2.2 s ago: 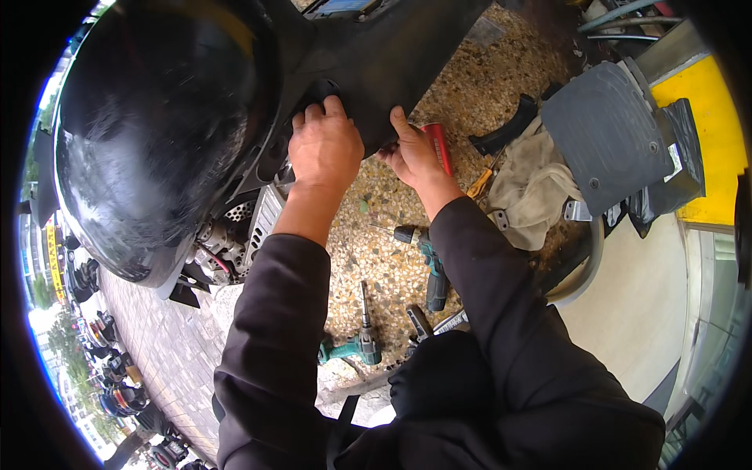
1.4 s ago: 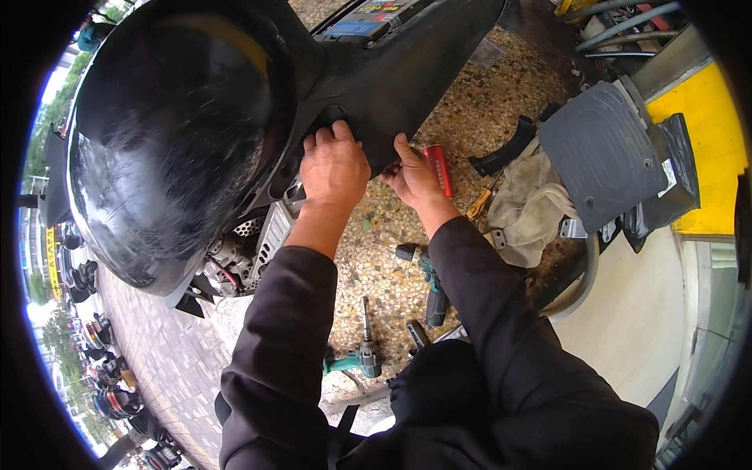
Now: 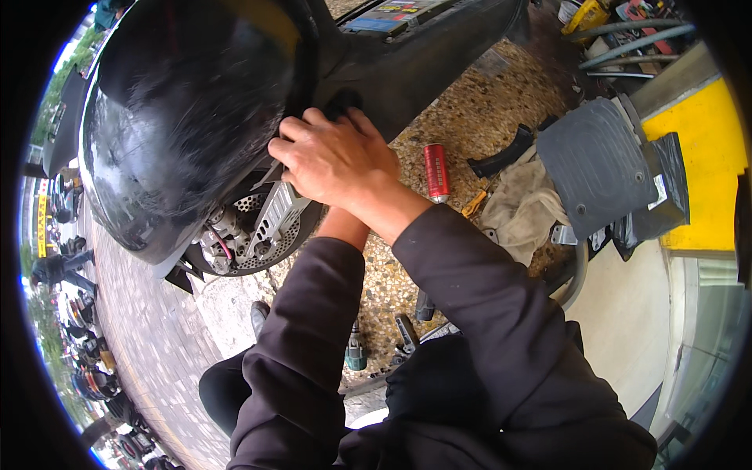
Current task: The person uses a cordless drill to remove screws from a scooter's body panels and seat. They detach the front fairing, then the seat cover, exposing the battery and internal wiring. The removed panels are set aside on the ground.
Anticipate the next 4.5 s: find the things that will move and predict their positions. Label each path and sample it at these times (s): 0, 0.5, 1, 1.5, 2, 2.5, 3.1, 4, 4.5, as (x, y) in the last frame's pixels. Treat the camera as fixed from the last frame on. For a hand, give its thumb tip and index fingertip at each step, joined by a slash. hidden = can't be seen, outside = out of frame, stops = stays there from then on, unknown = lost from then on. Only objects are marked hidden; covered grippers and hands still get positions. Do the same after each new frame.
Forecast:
teal cordless drill with black chuck: (424, 305) (424, 305) (424, 305) (424, 305) (424, 305) (424, 305) (424, 305) (427, 272) (505, 182)
matte black scooter side panel: (394, 82) (387, 88) (392, 86) (383, 93) (386, 91) (386, 91) (377, 96) (379, 92) (377, 100)
left hand: (385, 147)/(362, 114) (309, 204)/(273, 170) (312, 164)/(312, 153) (306, 170)/(308, 153) (320, 171)/(318, 156) (327, 175)/(309, 142) (348, 186)/(329, 145) (340, 187)/(324, 144) (340, 187)/(328, 142)
right hand: (290, 166)/(290, 157) (298, 187)/(300, 166) (355, 122)/(365, 118) (411, 116)/(379, 124) (403, 127)/(380, 127) (401, 130)/(378, 129) (383, 176)/(377, 187) (425, 290)/(430, 284) (490, 234)/(495, 195)

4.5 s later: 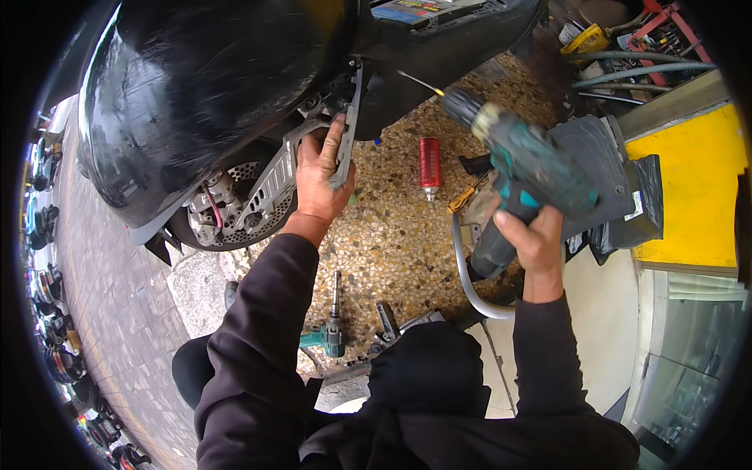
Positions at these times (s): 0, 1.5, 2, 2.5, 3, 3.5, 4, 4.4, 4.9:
teal cordless drill with black chuck: (526, 167) (498, 85) (487, 125) (473, 132) (484, 128) (466, 132) (461, 139) (458, 140) (486, 158)
matte black scooter side panel: (397, 85) (383, 94) (401, 59) (406, 60) (399, 96) (392, 59) (396, 60) (394, 60) (400, 64)
left hand: (345, 163)/(344, 116) (334, 135)/(317, 99) (374, 163)/(354, 130) (367, 160)/(346, 122) (365, 157)/(348, 124) (363, 158)/(346, 122) stops
right hand: (498, 217)/(503, 183) (481, 140)/(476, 114) (464, 180)/(464, 153) (448, 180)/(447, 154) (455, 173)/(449, 148) (440, 172)/(441, 142) (433, 168)/(434, 143) (433, 168)/(433, 138) (456, 192)/(459, 162)

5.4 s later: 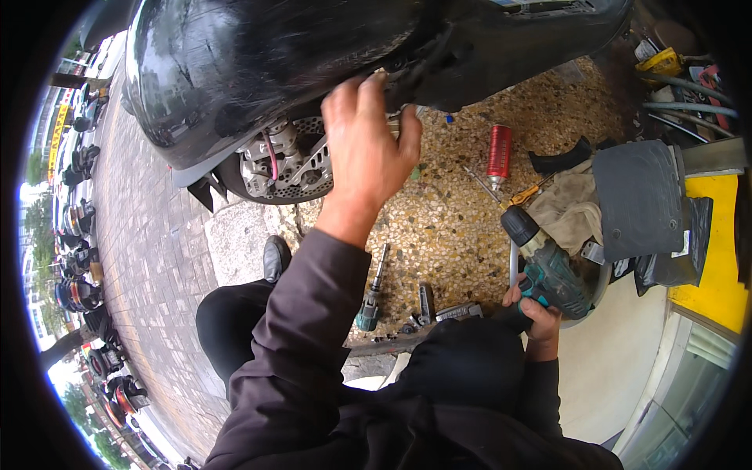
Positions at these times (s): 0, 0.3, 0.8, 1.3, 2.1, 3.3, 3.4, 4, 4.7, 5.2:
teal cordless drill with black chuck: (548, 273) (523, 283) (494, 292) (468, 293) (453, 297) (470, 272) stops
matte black scooter side panel: (470, 61) (470, 61) (470, 61) (470, 61) (484, 70) (473, 70) (472, 68) (474, 69) (464, 74) (467, 64)
left hand: (401, 108)/(377, 74) (415, 217)/(422, 216) (389, 323)/(385, 322) (391, 318)/(389, 314) (392, 100)/(386, 96) (404, 102)/(403, 103) (405, 102)/(403, 103) (406, 102)/(404, 107) (419, 113)/(421, 124) (414, 112)/(417, 119)
right hand: (526, 303)/(523, 274) (503, 317)/(501, 290) (482, 324)/(480, 309) (457, 317)/(457, 294) (435, 320)/(439, 293) (514, 98)/(486, 98) (515, 92)/(485, 90) (519, 94)/(493, 92) (468, 61)/(483, 35) (473, 77)/(481, 44)

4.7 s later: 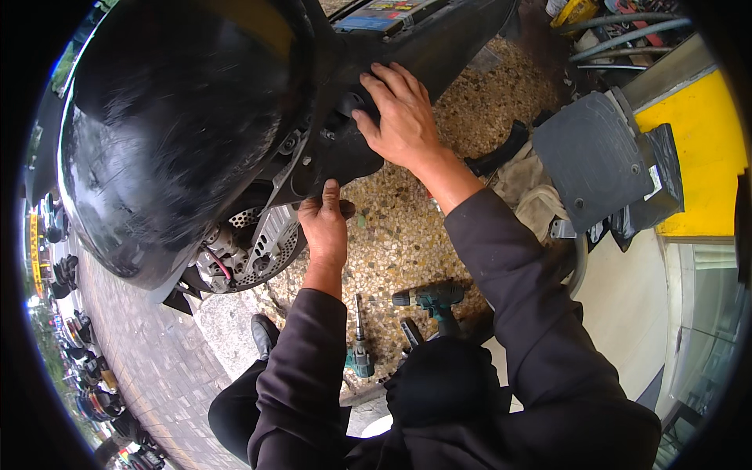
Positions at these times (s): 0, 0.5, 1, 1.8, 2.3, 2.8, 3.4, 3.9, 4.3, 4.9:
teal cordless drill with black chuck: (436, 300) (436, 300) (436, 300) (435, 298) (435, 296) (438, 296) (441, 295) (440, 296) (423, 300) (412, 302)
matte black scooter side panel: (358, 123) (361, 110) (374, 98) stops
left hand: (331, 177)/(337, 184) (327, 176)/(334, 180) (318, 237)/(321, 229) (281, 251)/(285, 242) (224, 207)/(223, 192) (227, 268)/(228, 254) (141, 280)/(148, 259) (144, 282)/(153, 261) (158, 285)/(180, 271) (123, 18)/(103, 19)
right hand: (358, 108)/(364, 75) (369, 122)/(366, 85) (393, 259)/(396, 241) (438, 319)/(453, 305) (432, 322)/(447, 306) (436, 321)/(445, 307) (438, 319)/(448, 307) (437, 320)/(445, 307) (431, 325)/(438, 315) (422, 329)/(425, 316)

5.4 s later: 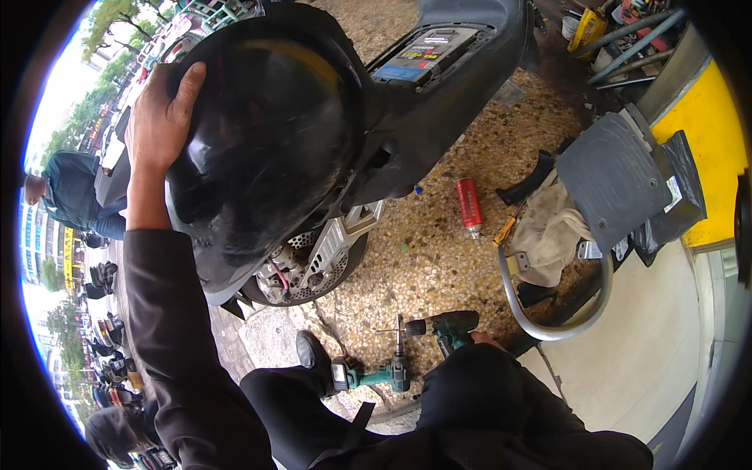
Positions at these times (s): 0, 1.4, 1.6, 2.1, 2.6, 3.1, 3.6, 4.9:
teal cordless drill with black chuck: (451, 327) (465, 324) (467, 317) (448, 293) (200, 393) (126, 339) (145, 372) (138, 137)
left hand: (200, 63)/(175, 71) (184, 51)/(172, 61) (196, 47)/(182, 62) (216, 75)/(201, 73) (159, 356)/(159, 338) (150, 371)/(154, 368) (141, 338)/(146, 336) (124, 165)/(128, 168)
right hand: (461, 345)/(465, 336) (465, 346)/(471, 339) (471, 343)/(478, 337) (454, 345)/(477, 307) (182, 439)/(215, 407) (116, 377)/(134, 350) (141, 396)/(147, 372) (123, 153)/(136, 141)

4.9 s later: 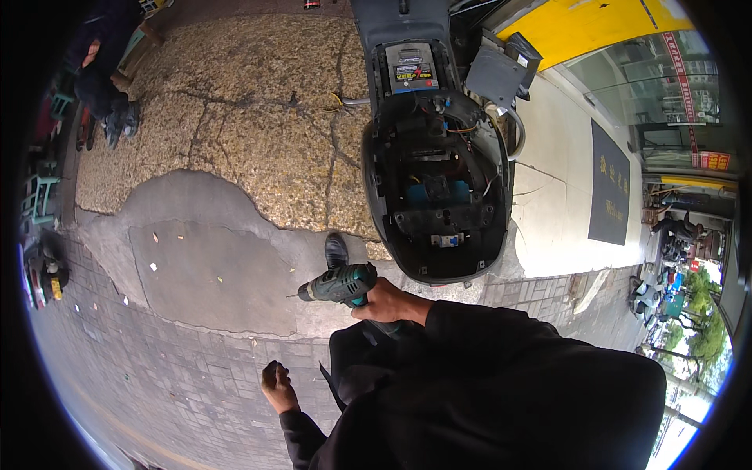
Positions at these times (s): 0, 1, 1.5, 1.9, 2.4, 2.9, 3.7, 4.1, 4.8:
teal cordless drill with black chuck: (345, 286) (324, 198) (306, 198) (310, 198) (346, 205) (354, 210) (365, 210) (372, 211) (371, 207)
left hand: (278, 365)/(279, 362) (262, 126)/(261, 127) (322, 127)/(319, 131) (347, 147)/(347, 151) (371, 168)/(372, 168) (394, 170)/(412, 153) (394, 163)/(393, 147) (393, 165)/(389, 143) (392, 166)/(403, 143)
right hand: (356, 312)/(344, 293) (303, 214)/(315, 200) (287, 186)/(297, 190) (302, 187)/(305, 188) (339, 193)/(335, 195) (347, 200)/(343, 200) (355, 203)/(352, 204) (362, 204)/(359, 206) (360, 201)/(357, 200)

